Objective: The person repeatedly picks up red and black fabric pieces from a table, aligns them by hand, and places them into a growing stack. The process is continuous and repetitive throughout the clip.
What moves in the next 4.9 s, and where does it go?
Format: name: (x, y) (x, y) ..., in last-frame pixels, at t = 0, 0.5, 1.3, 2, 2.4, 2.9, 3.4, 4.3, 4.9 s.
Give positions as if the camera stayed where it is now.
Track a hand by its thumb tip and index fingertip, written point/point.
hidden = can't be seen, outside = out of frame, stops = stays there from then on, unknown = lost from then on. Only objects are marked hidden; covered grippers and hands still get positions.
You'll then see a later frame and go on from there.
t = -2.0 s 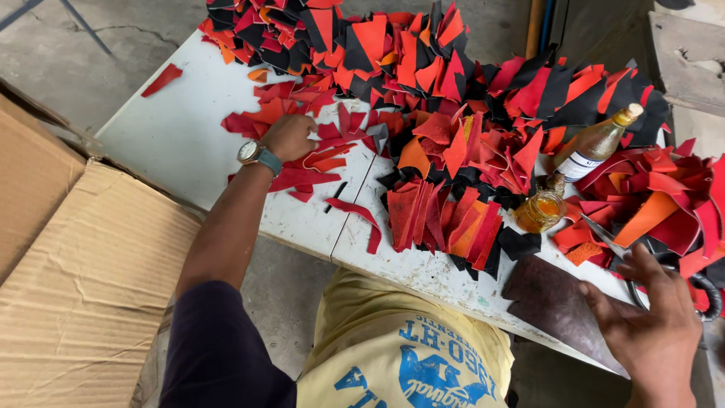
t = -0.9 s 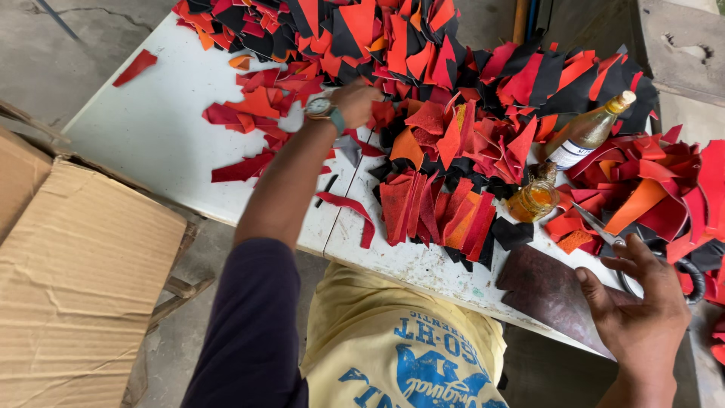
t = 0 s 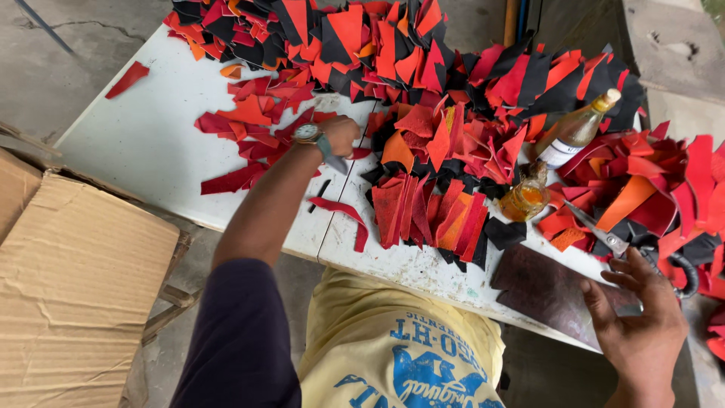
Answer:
long pointed red fabric strip: hidden (336, 126) (377, 157) (432, 243) (431, 260) (441, 243) (441, 259) (438, 257) (429, 245)
left hand: (349, 157)/(351, 144) (332, 121)/(327, 122) (374, 163)/(380, 132) (432, 235)/(451, 204) (432, 256)/(460, 220) (441, 240)/(449, 218) (442, 248)/(462, 218) (437, 244)/(453, 213) (429, 247)/(446, 213)
right hand: (586, 282)/(635, 257) (556, 272)/(593, 241) (533, 217)/(550, 195) (451, 271)/(471, 220) (466, 264)/(482, 216) (518, 214)/(528, 196) (519, 233)/(538, 200) (502, 258)/(509, 233) (497, 224)/(507, 196)

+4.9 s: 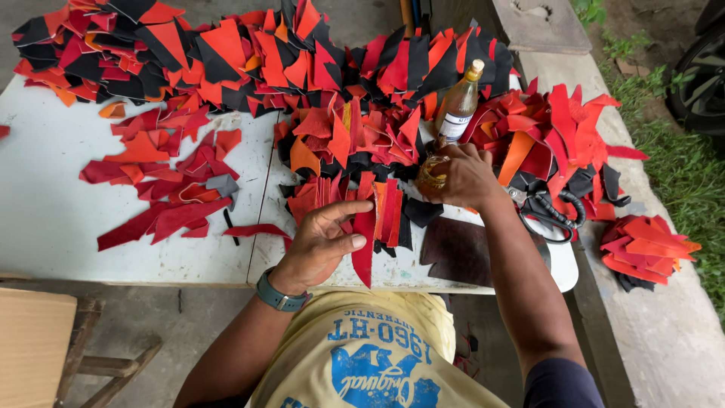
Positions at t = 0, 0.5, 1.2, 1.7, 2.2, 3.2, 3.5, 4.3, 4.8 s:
long pointed red fabric strip: (364, 238) (381, 227) (376, 221) (374, 208) (378, 216) (408, 128) (337, 106) hidden hidden
red wedge-shaped fabric piece: (183, 216) (183, 216) (183, 216) (183, 216) (183, 216) (183, 216) (195, 211) (214, 201) (231, 182)
left hand: (364, 241)/(372, 204) (378, 235)/(384, 200) (375, 233)/(380, 186) (374, 235)/(377, 165) (372, 242)/(384, 179) (383, 136)/(394, 137) (322, 104)/(329, 96) (217, 218)/(203, 199) (228, 194)/(231, 182)
right hand: (428, 200)/(430, 173) (424, 274)/(415, 226) (407, 284)/(395, 243) (394, 291)/(389, 252) (397, 284)/(393, 249) (474, 253)/(509, 214) (487, 248)/(517, 206) (484, 204)/(503, 181) (468, 218)/(486, 193)

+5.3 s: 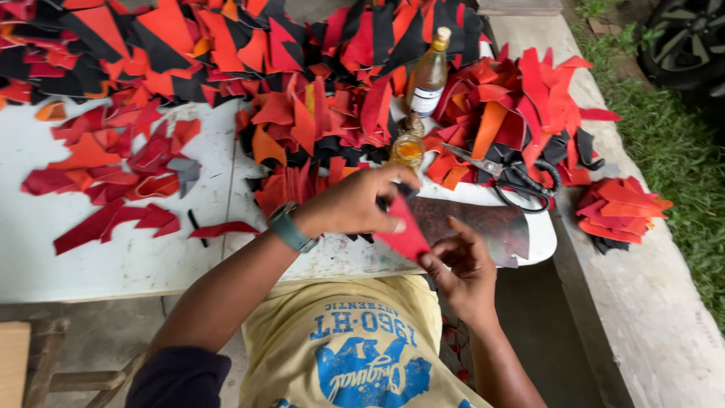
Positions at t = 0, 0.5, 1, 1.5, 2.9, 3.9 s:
red wedge-shaped fabric piece: (404, 232) (441, 228) (444, 216) (447, 224) (517, 97) (517, 97)
curved red fabric strip: (227, 228) (227, 228) (227, 228) (227, 228) (227, 228) (250, 205)
left hand: (401, 228)/(418, 188) (435, 194)/(437, 188) (435, 240)/(437, 224) (434, 251)/(437, 237) (210, 206)/(180, 187) (156, 173)/(144, 166)
right hand: (423, 258)/(447, 220) (451, 252)/(471, 232) (455, 214)/(477, 174) (451, 212)/(470, 182) (540, 153)/(547, 143) (281, 204)/(273, 163)

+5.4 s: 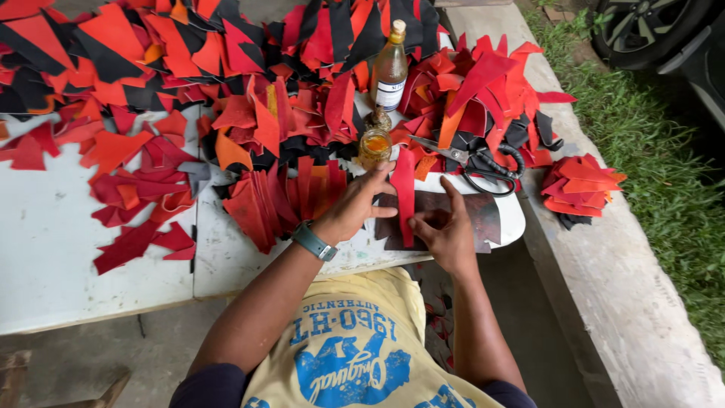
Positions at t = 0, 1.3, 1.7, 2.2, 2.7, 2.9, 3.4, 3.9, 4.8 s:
small orange fabric scrap: (0, 133) (0, 133) (0, 133) (0, 133) (0, 133) (0, 133) (81, 131) (78, 140) (78, 140)
left hand: (379, 168)/(393, 163) (364, 225)/(355, 193) (131, 160)/(126, 164) outside outside outside (152, 136)/(145, 130) (232, 138)/(229, 122) (181, 167)/(180, 154)
right hand: (412, 225)/(441, 182) (518, 72)/(565, 23) (453, 125)/(481, 93) (460, 156)/(485, 120) (293, 224)/(276, 173) (291, 215)/(270, 165) (302, 219)/(284, 170) (343, 221)/(345, 172) (403, 166)/(400, 133)

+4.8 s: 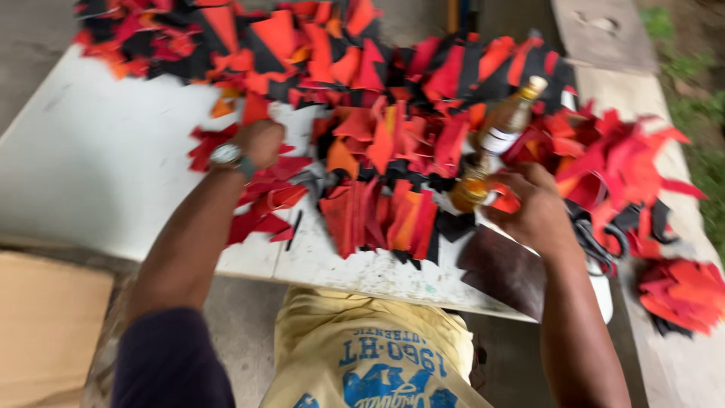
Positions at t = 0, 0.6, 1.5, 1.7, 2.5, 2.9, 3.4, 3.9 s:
long pointed red fabric strip: hidden (291, 141) (327, 166) (333, 188) (393, 249) (389, 251) (388, 249) (391, 240)
left hand: (278, 152)/(280, 141) (279, 128)/(265, 92) (324, 146)/(324, 127) (333, 180)/(341, 156) (383, 258)/(412, 210) (382, 256)/(409, 208) (381, 254)/(408, 206) (383, 241)/(401, 205)
right hand: (486, 211)/(493, 179) (469, 214)/(471, 184) (479, 223)/(480, 191) (478, 224)/(480, 199) (438, 264)/(438, 217) (431, 276)/(425, 230) (426, 270)/(424, 222) (418, 279)/(410, 243)

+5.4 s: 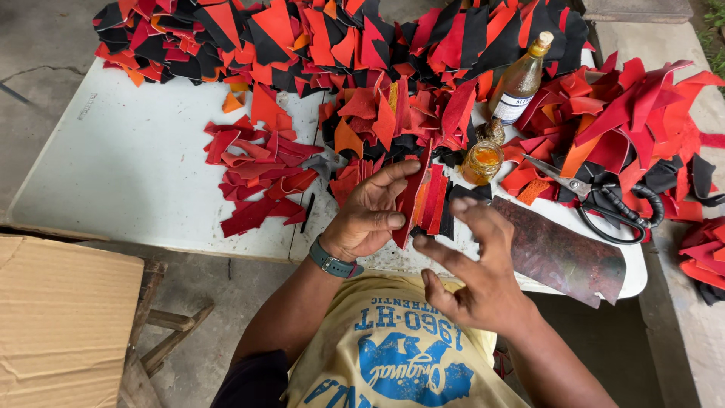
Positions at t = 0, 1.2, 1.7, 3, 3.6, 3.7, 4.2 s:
long pointed red fabric strip: (411, 198) (417, 215) (413, 217) (401, 192) (414, 196) (412, 191) (356, 183)
left hand: (398, 219)/(418, 164) (404, 239)/(420, 195) (400, 244)/(418, 199) (392, 217)/(399, 177) (399, 217)/(411, 176) (399, 214)/(411, 174) (352, 190)/(342, 158)
right hand: (425, 276)/(414, 250) (439, 249)/(437, 215) (445, 240)/(446, 202) (482, 179)/(492, 156) (434, 266)/(430, 209) (422, 285)/(410, 235) (505, 226)/(530, 180)

